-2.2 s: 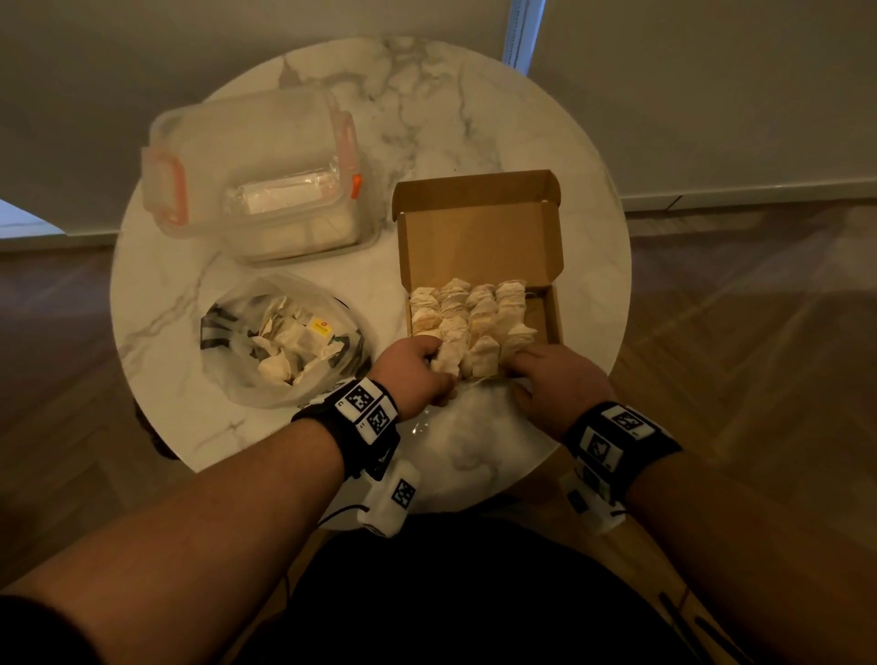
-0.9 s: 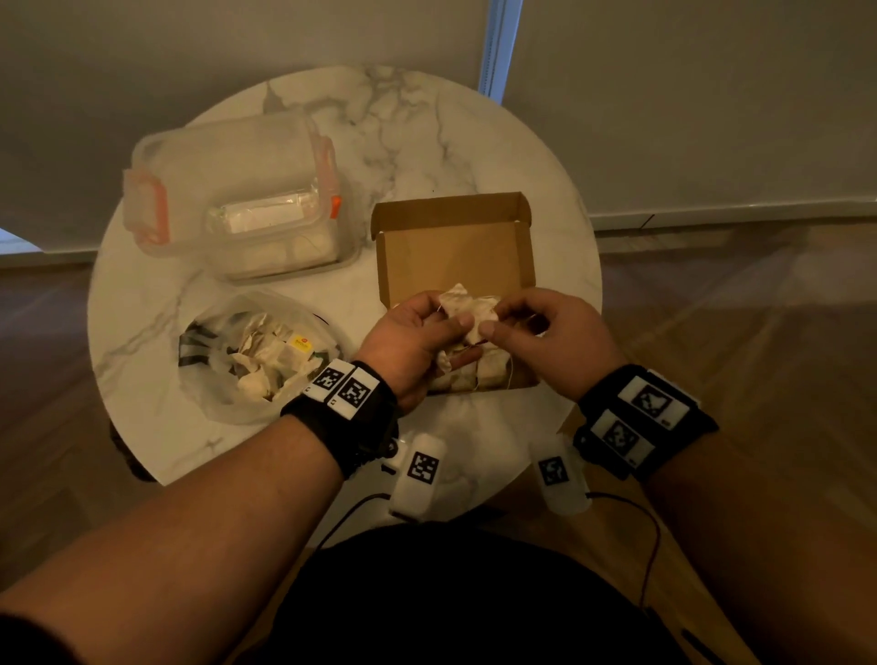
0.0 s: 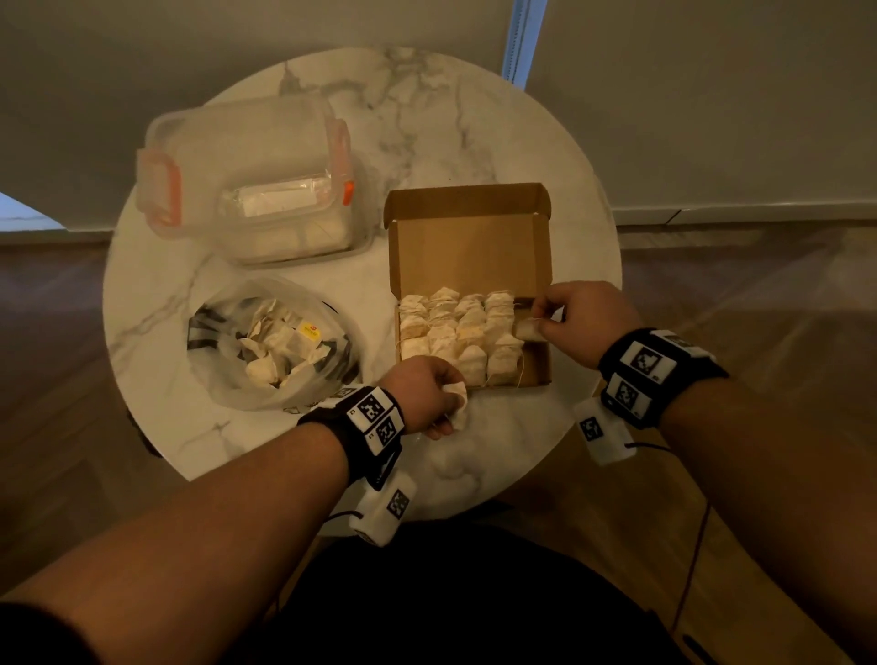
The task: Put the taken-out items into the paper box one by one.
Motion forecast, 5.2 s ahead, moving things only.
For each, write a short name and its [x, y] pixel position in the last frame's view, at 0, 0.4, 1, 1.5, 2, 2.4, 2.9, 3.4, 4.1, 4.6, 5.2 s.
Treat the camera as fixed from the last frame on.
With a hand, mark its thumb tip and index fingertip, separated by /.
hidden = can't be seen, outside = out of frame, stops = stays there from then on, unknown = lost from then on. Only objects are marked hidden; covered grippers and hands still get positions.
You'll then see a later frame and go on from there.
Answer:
white tea bag: [529, 330] [523, 308] [523, 314] [513, 301] stops
white tea bag: hidden hidden hidden hidden [514, 293] [543, 312] [514, 320] [515, 318] hidden hidden hidden
tea bag with yellow tag: hidden hidden hidden hidden [492, 338] hidden hidden hidden [462, 329] [491, 333] [500, 263]
small bunch of tea bags: [455, 403] [452, 406] [441, 403] [459, 368] [494, 330] hidden hidden hidden hidden hidden hidden
left hand: [458, 401]/[462, 388] [452, 399]/[457, 387] [443, 397]/[447, 385] [453, 364]/[456, 358] [512, 296]/[515, 297] [455, 369]/[470, 355] [429, 401]/[452, 383] [424, 398]/[447, 379] [452, 277]/[481, 282] [483, 334]/[478, 315] [477, 267]/[483, 256]
right hand: [536, 320]/[534, 319] [516, 300]/[523, 297] [527, 333]/[519, 334] [531, 324]/[516, 318] [517, 307]/[528, 282] [543, 313]/[542, 295] [508, 315]/[515, 309] [516, 351]/[501, 344] [478, 310]/[472, 299] [504, 332]/[510, 329] [472, 365]/[454, 349]

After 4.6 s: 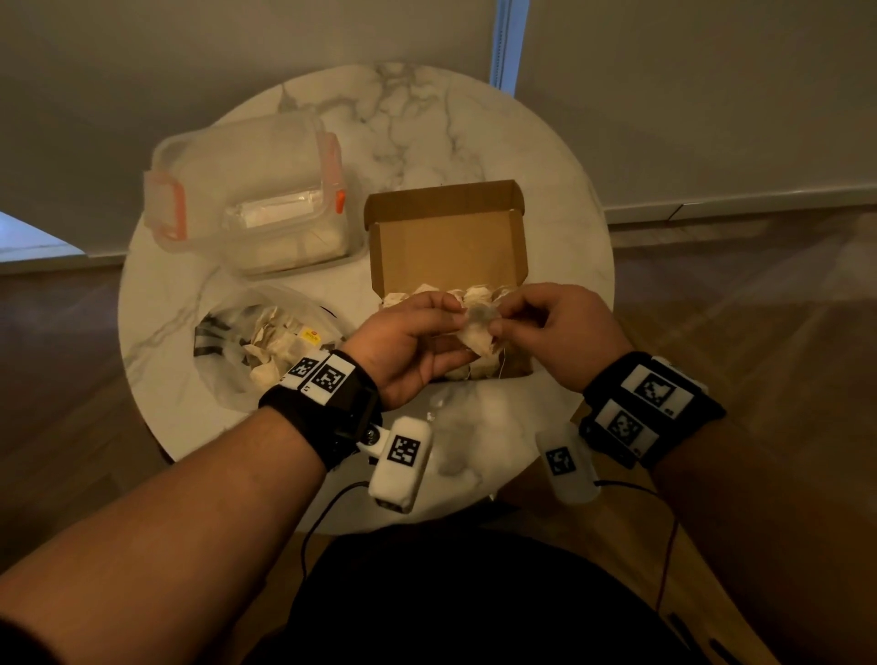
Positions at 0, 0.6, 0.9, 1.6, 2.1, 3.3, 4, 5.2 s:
tea bag with yellow tag: [478, 326] [481, 256] [436, 267] [469, 321] [498, 309] [504, 324] [503, 317] [509, 317]
left hand: [469, 326]/[464, 309] [459, 262]/[465, 251] [423, 269]/[429, 259] [446, 309]/[472, 300] [505, 333]/[499, 291] [431, 376]/[453, 375] [435, 379]/[455, 380] [435, 383]/[457, 377]
right hand: [491, 324]/[497, 321] [461, 358]/[444, 343] [484, 339]/[466, 340] [517, 349]/[497, 331] [509, 328]/[506, 311] [509, 312]/[507, 310] [506, 341]/[496, 331] [496, 356]/[488, 347]

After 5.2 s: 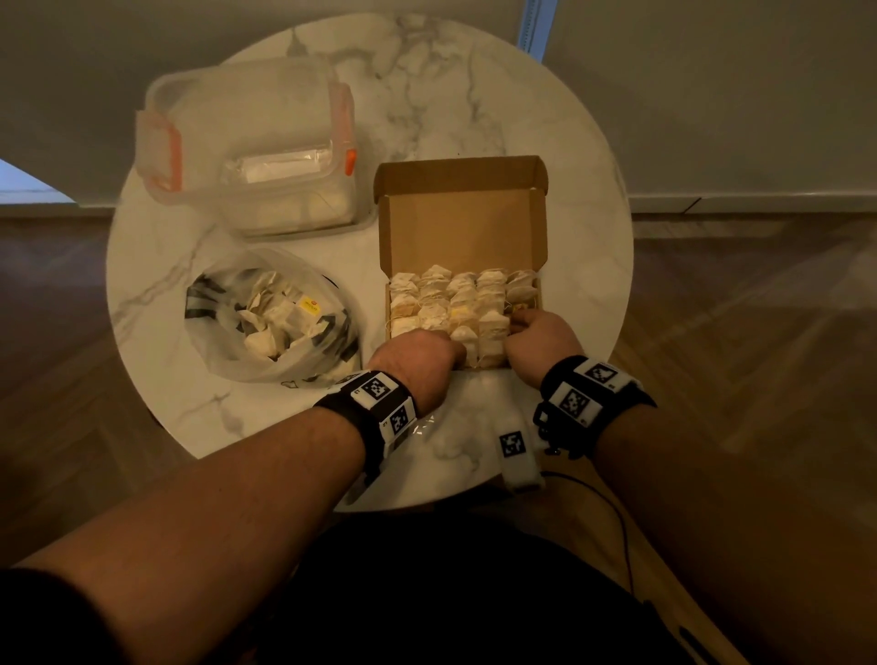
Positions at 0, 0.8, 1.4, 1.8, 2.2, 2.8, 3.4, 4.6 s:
clear plastic bag of tea bags: [270, 315] [281, 320] [266, 337] [263, 335] [254, 325] [218, 325] hidden [258, 317]
large bunch of tea bags: hidden hidden [247, 342] [248, 336] [239, 337] [219, 305] [222, 221] [450, 344]
white tea bag: hidden hidden hidden hidden [259, 318] [262, 275] [273, 219] [528, 315]
left hand: [438, 365]/[461, 360] [219, 307]/[233, 280] [230, 336]/[226, 342] [221, 346]/[248, 334] [217, 344]/[254, 310] [165, 253]/[172, 223] [237, 227]/[285, 203] [467, 372]/[459, 350]
right hand: [504, 342]/[496, 331] [388, 284]/[372, 275] [236, 363]/[268, 320] [219, 349]/[264, 309] [222, 343]/[242, 318] [236, 323]/[230, 284] [231, 271]/[229, 197] [525, 306]/[525, 304]

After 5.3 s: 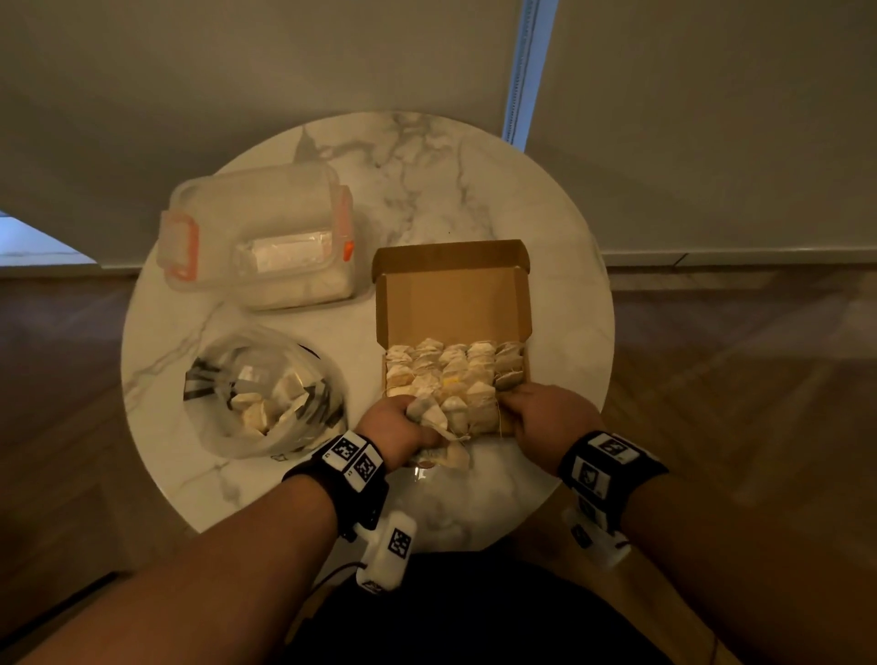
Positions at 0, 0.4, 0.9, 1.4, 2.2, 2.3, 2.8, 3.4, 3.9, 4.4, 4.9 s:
large bunch of tea bags: [436, 422] [431, 425] [446, 375] [440, 368] [438, 368] [436, 372] [430, 425] [430, 425] [428, 424] [443, 370] [429, 416]
white tea bag: hidden hidden [482, 373] [485, 366] [489, 369] [504, 365] [502, 407] [499, 382] [497, 379] hidden hidden
white tea bag: hidden hidden hidden hidden hidden hidden hidden hidden hidden [478, 379] [511, 386]
left hand: [453, 440]/[440, 424] [443, 448]/[433, 426] [461, 383]/[462, 364] [455, 366]/[450, 352] [447, 376]/[446, 352] [440, 379]/[439, 355] [443, 438]/[438, 414] [440, 436]/[437, 412] [442, 435]/[439, 413] [448, 374]/[452, 357] [440, 422]/[440, 407]
right hand: [513, 416]/[495, 401] [498, 402]/[480, 382] [491, 349]/[487, 372] [498, 362]/[494, 356] [508, 367]/[501, 340] [520, 361]/[515, 330] [508, 396]/[505, 392] [508, 389]/[504, 379] [494, 406]/[480, 384] [501, 395]/[479, 374] [523, 377]/[513, 372]

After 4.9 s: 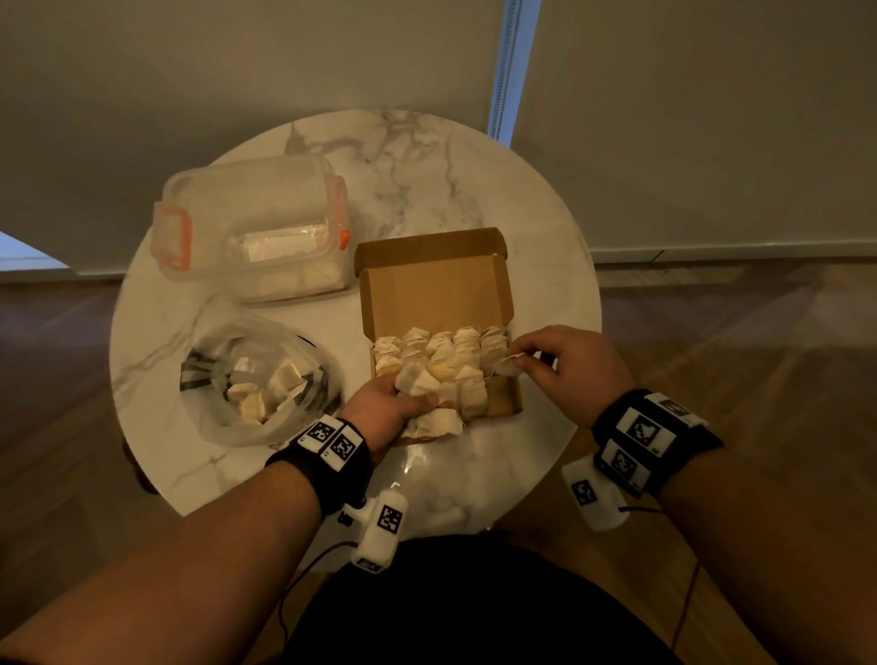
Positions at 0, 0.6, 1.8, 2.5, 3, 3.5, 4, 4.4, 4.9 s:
large bunch of tea bags: [428, 399] [419, 408] [450, 374] [422, 412] [421, 413] [425, 411] [457, 404] [430, 418] [409, 403]
white tea bag: hidden hidden [464, 357] [499, 384] [497, 374] [494, 365] [494, 368] stops
tea bag with green tag: hidden hidden hidden hidden hidden hidden [454, 363] [506, 386] [545, 353]
left hand: [438, 404]/[438, 391] [433, 412]/[429, 400] [459, 380]/[462, 366] [434, 411]/[432, 401] [431, 413]/[428, 405] [438, 408]/[434, 400] [469, 392]/[474, 384] [427, 424]/[430, 401] [406, 405]/[417, 386]
right hand: [519, 356]/[509, 351] [500, 351]/[496, 342] [479, 351]/[475, 346] [496, 378]/[486, 377] [505, 402]/[488, 395] [501, 393]/[481, 383] [476, 379]/[465, 374] [522, 374]/[511, 372] [555, 340]/[541, 338]

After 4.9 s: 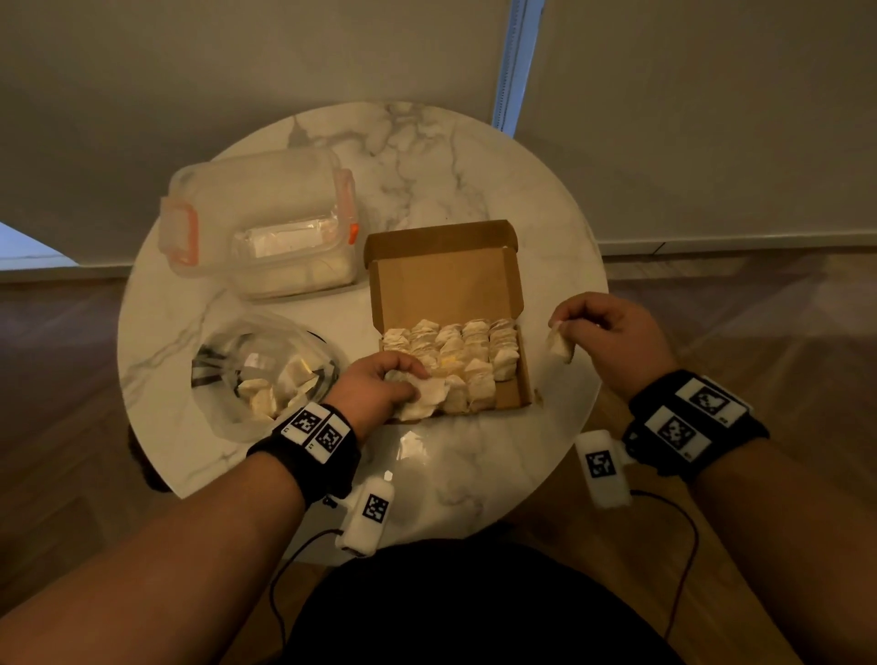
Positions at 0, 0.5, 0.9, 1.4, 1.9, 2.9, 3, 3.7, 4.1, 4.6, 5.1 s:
large bunch of tea bags: [422, 396] [482, 319] [491, 327] [486, 359] [490, 358] [429, 346] [446, 344] [532, 354] [508, 347] [543, 351] [504, 362]
tea bag with green tag: [559, 344] [530, 341] [501, 327] [495, 357] [509, 346] hidden hidden [558, 345] [535, 333] [551, 308] [517, 312]
left hand: [419, 398]/[430, 379] [465, 309]/[480, 306] [485, 310]/[479, 321] [480, 344]/[475, 351] [513, 370]/[507, 366] [418, 341]/[428, 334] [444, 337]/[455, 324] [539, 329]/[543, 328] [525, 365]/[527, 321] [538, 317]/[549, 328] [504, 327]/[505, 336]
right hand: [569, 331]/[555, 329] [536, 312]/[529, 321] [516, 358]/[513, 327] [529, 365]/[526, 328] [506, 365]/[518, 334] [556, 301]/[551, 305] [558, 293]/[553, 297] [585, 221]/[585, 221] [569, 199]/[564, 203] [587, 230]/[588, 227] [527, 317]/[531, 310]

